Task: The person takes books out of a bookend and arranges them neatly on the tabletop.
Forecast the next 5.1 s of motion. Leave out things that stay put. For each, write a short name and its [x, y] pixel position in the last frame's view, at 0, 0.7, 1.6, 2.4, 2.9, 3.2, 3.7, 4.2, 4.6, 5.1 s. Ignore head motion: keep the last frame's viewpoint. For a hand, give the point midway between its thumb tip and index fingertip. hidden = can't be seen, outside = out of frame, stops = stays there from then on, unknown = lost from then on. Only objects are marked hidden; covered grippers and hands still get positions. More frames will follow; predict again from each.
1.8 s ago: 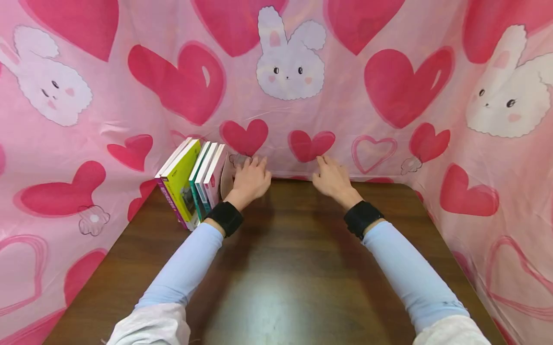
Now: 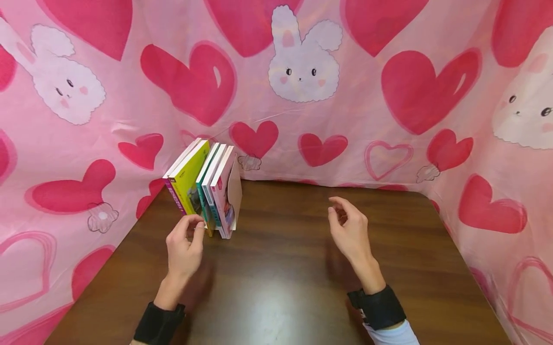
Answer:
left hand: [197, 222] [174, 205] [176, 199] [175, 200] [171, 204] [173, 203] [172, 205] [175, 207] stops

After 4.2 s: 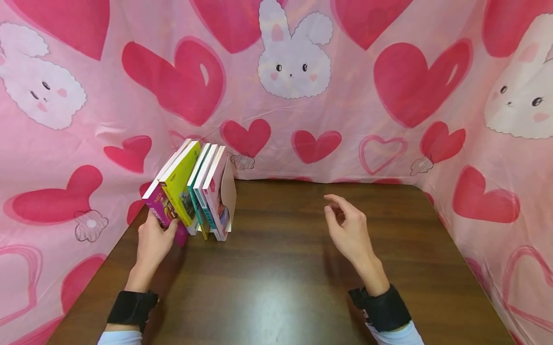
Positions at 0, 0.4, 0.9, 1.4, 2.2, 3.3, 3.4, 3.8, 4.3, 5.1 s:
magenta folk tale book: [162, 204] [162, 205] [163, 206] [161, 207] [157, 211] [153, 218] [152, 220] [148, 224] [148, 231] [160, 237]
left hand: [167, 211] [171, 211] [170, 213] [166, 217] [159, 223] [153, 240] [152, 243] [148, 248] [148, 256] [158, 264]

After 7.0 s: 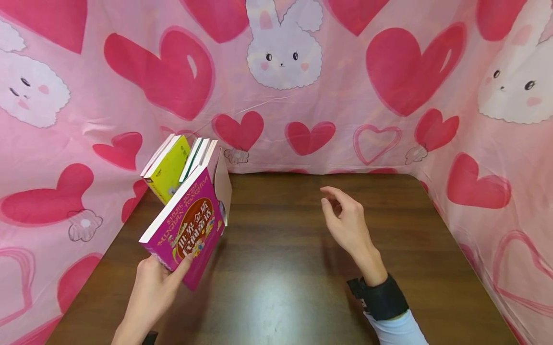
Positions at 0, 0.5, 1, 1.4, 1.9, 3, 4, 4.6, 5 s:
magenta folk tale book: [188, 228] [204, 221] [220, 215] [233, 209] [243, 206] [255, 206] [262, 199] [267, 199] [271, 199]
left hand: [188, 250] [202, 242] [216, 230] [225, 221] [234, 216] [237, 209] [237, 201] [241, 199] [243, 197]
right hand: [323, 196] [321, 197] [318, 198] [307, 201] [288, 200] [279, 205] [286, 197] [291, 195] [296, 196]

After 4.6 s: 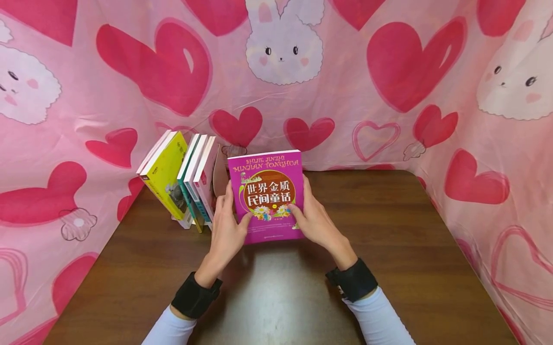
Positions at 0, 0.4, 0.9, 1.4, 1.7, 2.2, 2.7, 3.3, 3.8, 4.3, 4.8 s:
magenta folk tale book: [267, 196] [270, 196] [277, 198] [285, 201] [289, 205] [293, 209] [292, 210] [294, 213] stops
left hand: [240, 197] [243, 195] [250, 195] [260, 197] [264, 200] [269, 203] [271, 207] [276, 211] [283, 218] stops
right hand: [291, 192] [296, 193] [300, 195] [304, 198] [307, 202] [310, 208] [309, 211] [312, 214] [311, 214] [311, 218] [310, 221]

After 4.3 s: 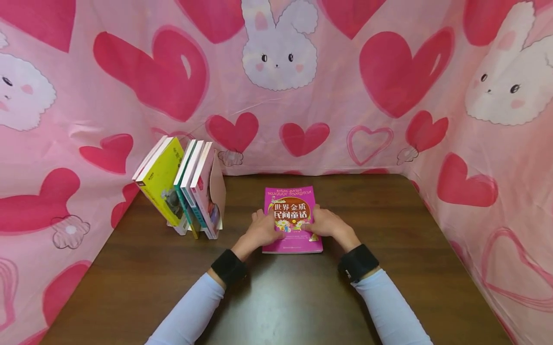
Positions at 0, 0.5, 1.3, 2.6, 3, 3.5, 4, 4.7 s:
left hand: [278, 223] [279, 223] [278, 223] [241, 228] [202, 226] [152, 221] [142, 208] [155, 202]

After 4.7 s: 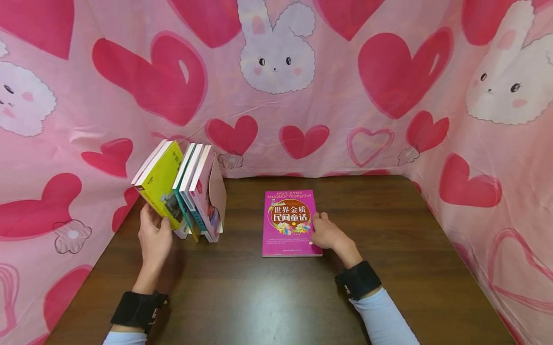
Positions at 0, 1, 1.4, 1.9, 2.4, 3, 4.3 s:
pale pink book with house illustration: [149, 163] [151, 187] [148, 193] [146, 198] [143, 201] [144, 205] [144, 210]
left hand: [155, 206] [157, 207] [155, 211] [153, 215] [155, 216] [151, 223] [158, 221]

